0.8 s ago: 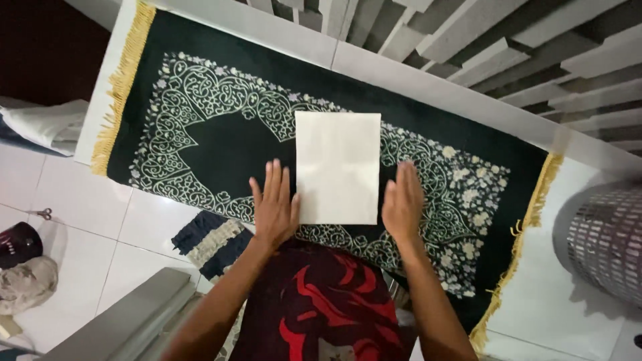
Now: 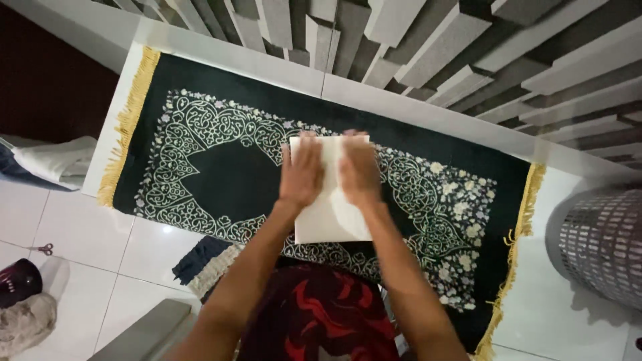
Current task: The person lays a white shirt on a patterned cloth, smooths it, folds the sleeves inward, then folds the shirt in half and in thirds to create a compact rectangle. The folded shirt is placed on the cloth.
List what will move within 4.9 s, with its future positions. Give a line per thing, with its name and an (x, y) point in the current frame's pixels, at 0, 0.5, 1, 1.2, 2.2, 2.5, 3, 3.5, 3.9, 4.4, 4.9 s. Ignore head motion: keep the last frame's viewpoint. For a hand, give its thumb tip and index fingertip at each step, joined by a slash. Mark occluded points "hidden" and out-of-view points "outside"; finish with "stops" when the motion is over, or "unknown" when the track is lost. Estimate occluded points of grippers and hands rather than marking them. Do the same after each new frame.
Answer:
folded white shirt: (332, 190) (332, 190) (332, 190) (332, 190) (331, 195) (333, 200) (331, 207) (211, 154) (151, 105) (147, 95) (147, 71)
left hand: (320, 166)/(317, 139) (296, 169)/(288, 145) (311, 213)/(310, 189) (301, 223)/(287, 199) (314, 231)/(312, 234) (307, 229)/(317, 233) (286, 205)/(291, 193) (174, 145)/(197, 144) (143, 114)/(167, 114) (144, 107)/(167, 106) (161, 104)/(168, 91)
right hand: (346, 159)/(347, 137) (381, 157)/(387, 140) (369, 201)/(373, 181) (379, 212)/(383, 195) (361, 240)/(346, 242) (355, 221)/(342, 211) (364, 231)/(357, 217) (282, 165)/(289, 153) (240, 123)/(253, 115) (242, 120)/(257, 113) (242, 102)/(256, 95)

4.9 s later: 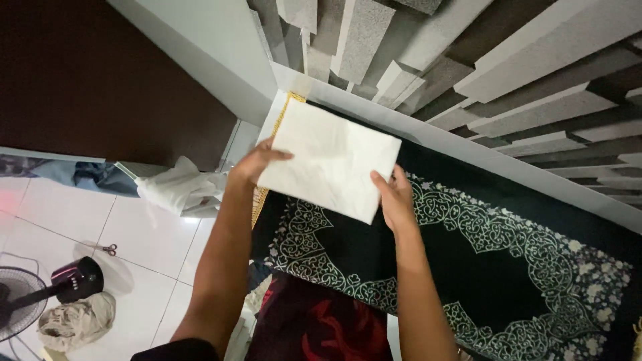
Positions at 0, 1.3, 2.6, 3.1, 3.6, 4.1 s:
left hand: (285, 159)/(290, 143) (295, 136)/(282, 118) (321, 149)/(322, 125) (282, 157)/(276, 131) (295, 156)/(288, 133) (318, 179)/(310, 151)
right hand: (373, 173)/(384, 163) (385, 168)/(395, 157) (333, 179)/(343, 155) (345, 170)/(356, 148) (372, 181)/(385, 160) (367, 198)/(376, 175)

